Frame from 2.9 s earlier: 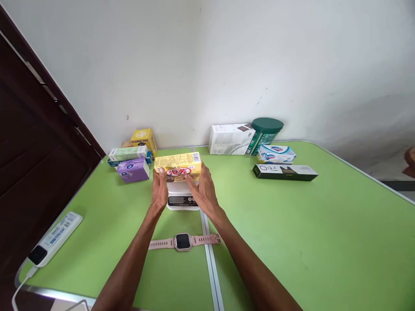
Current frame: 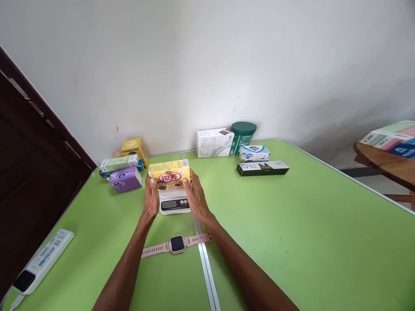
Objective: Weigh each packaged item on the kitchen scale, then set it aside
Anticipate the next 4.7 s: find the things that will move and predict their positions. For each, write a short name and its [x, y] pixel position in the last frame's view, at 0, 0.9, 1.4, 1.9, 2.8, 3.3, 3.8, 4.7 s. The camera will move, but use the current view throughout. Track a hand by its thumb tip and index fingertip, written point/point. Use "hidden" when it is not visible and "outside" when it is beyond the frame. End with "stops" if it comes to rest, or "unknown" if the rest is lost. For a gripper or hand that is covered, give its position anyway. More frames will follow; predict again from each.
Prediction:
yellow snack box with red logo: [169, 175] [217, 156] [227, 151] stops
purple tissue pack: [126, 180] [126, 180] [126, 180] [126, 180] [128, 180] [127, 170] [172, 175] [173, 176]
left hand: [151, 177]/[156, 168] [212, 159]/[200, 154] [220, 156]/[207, 152] [197, 170]/[188, 159] [117, 183]/[118, 181] [117, 182]/[117, 175] [162, 188]/[161, 175] [143, 186]/[151, 182]
right hand: [184, 178]/[186, 166] [230, 151]/[233, 146] [226, 160]/[240, 152] [208, 169]/[214, 158] [128, 187]/[140, 178] [128, 182]/[143, 167] [176, 184]/[181, 173] [195, 182]/[191, 181]

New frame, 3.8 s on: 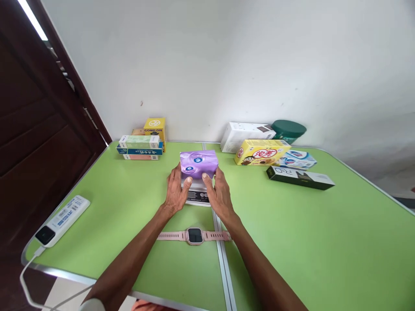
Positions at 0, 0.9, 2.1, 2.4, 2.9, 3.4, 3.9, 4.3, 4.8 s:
purple tissue pack: [198, 164] [197, 165] [197, 163] [207, 162] [308, 191] [318, 186] [320, 189] stops
left hand: [189, 176]/[185, 161] [165, 170]/[169, 167] [194, 173]/[174, 154] [209, 172]/[191, 153] [334, 208]/[291, 173] [354, 206]/[306, 170] [176, 153]/[168, 144] [118, 140]/[118, 142] [123, 144]/[123, 146]
right hand: [204, 175]/[207, 164] [223, 176]/[215, 174] [214, 168]/[212, 158] unknown

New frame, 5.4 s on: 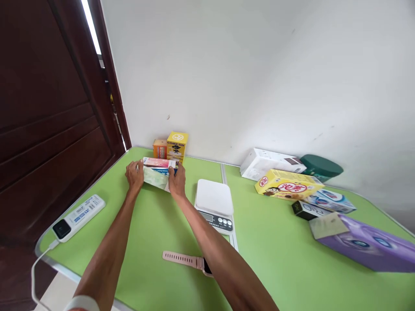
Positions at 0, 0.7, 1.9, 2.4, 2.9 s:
light green and white long box: [156, 178] [154, 188] [217, 187] stops
left hand: [142, 159]/[145, 162] [140, 179]/[130, 179] [180, 177]/[184, 176] [180, 177]/[187, 178] [184, 178]/[189, 181]
right hand: [172, 166]/[175, 159] [165, 192]/[171, 181] unknown

